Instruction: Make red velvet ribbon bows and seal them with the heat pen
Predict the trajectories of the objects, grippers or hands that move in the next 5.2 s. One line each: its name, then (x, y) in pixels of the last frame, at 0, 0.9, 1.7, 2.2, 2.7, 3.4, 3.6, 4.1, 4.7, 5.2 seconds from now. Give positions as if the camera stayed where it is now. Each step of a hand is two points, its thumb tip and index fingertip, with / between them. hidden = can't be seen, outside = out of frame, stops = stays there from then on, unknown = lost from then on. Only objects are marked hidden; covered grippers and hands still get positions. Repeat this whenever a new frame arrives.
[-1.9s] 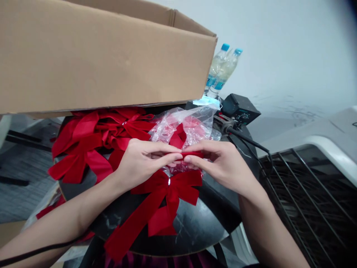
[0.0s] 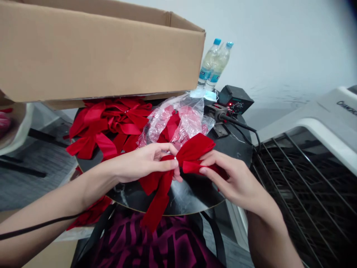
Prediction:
red velvet ribbon bow: (175, 162) (179, 157) (179, 153) (180, 154) (180, 155) (182, 157) (183, 154) (170, 173) (158, 151) (160, 158)
short red velvet strip: (195, 167) (179, 155) (178, 152) (181, 152) (181, 156) (184, 158) (182, 158) (173, 159) (173, 151) (172, 163)
left hand: (182, 164)/(178, 162) (182, 157)/(174, 156) (179, 145)/(169, 150) (179, 151)/(176, 144) (180, 150)/(174, 141) (180, 161)/(180, 149) (179, 164)/(176, 148) (172, 152)/(168, 167) (163, 147)/(157, 147) (169, 155)/(165, 153)
right hand: (202, 170)/(200, 173) (181, 157)/(179, 164) (183, 159)/(182, 159) (185, 158)/(186, 162) (184, 163)/(187, 168) (186, 160)/(188, 165) (185, 161)/(187, 163) (186, 174)/(182, 173) (181, 228)/(168, 221) (190, 172)/(173, 173)

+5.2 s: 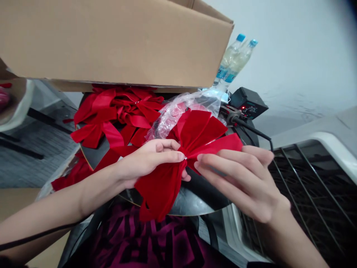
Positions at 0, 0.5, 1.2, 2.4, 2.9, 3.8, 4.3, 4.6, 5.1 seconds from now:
red velvet ribbon bow: (181, 159) (175, 172) (170, 175) (181, 159) (177, 151) (179, 141) (178, 131) (180, 136) (179, 139)
short red velvet strip: (190, 164) (184, 166) (182, 163) (187, 156) (183, 144) (180, 141) (177, 127) (181, 132) (180, 136)
left hand: (188, 156)/(181, 152) (187, 171)/(179, 148) (185, 171)/(181, 147) (187, 158)/(187, 151) (182, 145)/(180, 140) (180, 140)/(177, 131) (180, 123)/(177, 107) (185, 133)/(180, 112) (181, 135)/(179, 118)
right hand: (212, 177)/(192, 176) (204, 177)/(188, 175) (188, 169)/(186, 166) (194, 163)/(194, 160) (202, 158)/(194, 155) (184, 154)/(178, 151) (195, 232)/(192, 239) (189, 156)/(187, 151) (205, 170)/(202, 164)

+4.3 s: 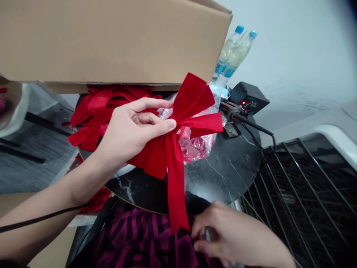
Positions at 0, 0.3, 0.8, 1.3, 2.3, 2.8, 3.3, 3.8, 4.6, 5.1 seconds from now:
red velvet ribbon bow: (176, 130) (179, 135) (178, 139) (175, 145) (185, 150) (190, 151) (197, 147) (194, 139) (181, 148) (181, 148)
short red velvet strip: (176, 126) (180, 132) (179, 135) (178, 139) (187, 147) (191, 150) (198, 146) (194, 137) (183, 144) (183, 145)
black corded heat pen: (248, 122) (248, 122) (248, 122) (248, 122) (248, 122) (248, 122) (248, 122) (251, 121) (245, 155) (236, 157)
left hand: (179, 122)/(174, 106) (184, 132)/(178, 110) (180, 134)/(177, 117) (177, 140)/(172, 124) (187, 148)/(182, 139) (192, 147)/(195, 149) (199, 145)/(204, 143) (194, 136)/(195, 133) (183, 145)/(187, 141) (182, 146)/(187, 142)
right hand: (198, 232)/(195, 240) (190, 156)/(187, 150) (206, 170)/(203, 163) (201, 147)/(199, 145) (229, 169)/(222, 168) (194, 155)/(191, 161) (218, 150)/(211, 161) (235, 118)/(245, 115) (226, 152)/(229, 152) (211, 153)/(217, 150)

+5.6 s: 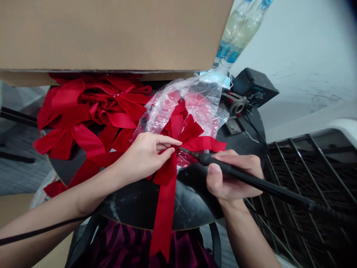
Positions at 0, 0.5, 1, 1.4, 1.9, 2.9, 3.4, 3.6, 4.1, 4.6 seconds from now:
red velvet ribbon bow: (174, 153) (174, 153) (174, 153) (173, 153) (173, 149) hidden hidden hidden (73, 197) (73, 197)
black corded heat pen: (243, 176) (246, 179) (241, 184) (235, 185) (321, 152) (255, 113) (254, 116) stops
red velvet ribbon bow: hidden hidden hidden hidden hidden hidden (106, 109) (110, 116) (112, 107) (125, 106)
right hand: (207, 161)/(214, 159) (211, 164)/(217, 163) (206, 168)/(214, 166) (202, 167)/(210, 165) (298, 142)/(306, 147) (235, 114)/(238, 116) (140, 121)/(148, 122) (106, 120)/(110, 115) (132, 72)/(126, 71) (176, 123)/(171, 119)

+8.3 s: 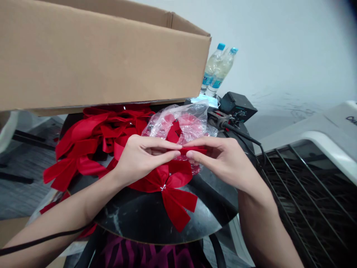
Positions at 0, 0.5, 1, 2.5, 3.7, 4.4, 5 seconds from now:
red velvet ribbon bow: (163, 186) (164, 187) (191, 176) (189, 159) (187, 161) (189, 164) (194, 163)
short red velvet strip: (190, 150) (201, 190) (213, 199) (186, 159) (187, 159) (189, 164) (193, 170)
left hand: (179, 155)/(182, 147) (159, 193)/(172, 182) (186, 171)/(188, 168) (189, 162)/(184, 158) (185, 158)/(181, 155) (185, 162)/(182, 156) (189, 175)/(187, 168)
right hand: (187, 154)/(184, 149) (202, 190)/(199, 192) (221, 215)/(219, 218) (189, 167)/(188, 173) (190, 166)/(191, 171) (193, 172)/(198, 178) (196, 175)/(202, 179)

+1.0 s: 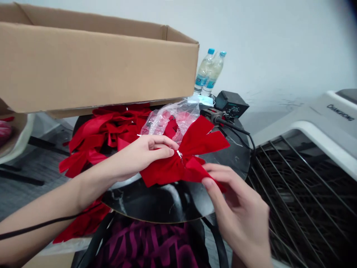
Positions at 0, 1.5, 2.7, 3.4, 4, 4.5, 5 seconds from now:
red velvet ribbon bow: (181, 155) (181, 145) (179, 146) (181, 148) (184, 146) (186, 141) (178, 166)
short red velvet strip: (199, 172) (179, 146) (180, 146) (181, 149) (184, 153) (185, 152) (178, 161)
left hand: (177, 151)/(179, 150) (181, 148)/(178, 145) (178, 144)/(175, 143) (177, 146)/(176, 144) (181, 157)/(179, 152) (179, 154)/(173, 144) (179, 165)/(177, 162)
right hand: (205, 184)/(203, 184) (182, 152)/(181, 158) (183, 152)/(184, 156) (184, 155)/(189, 160) (187, 157)/(192, 159) (190, 160)/(190, 157) (189, 180)/(180, 177)

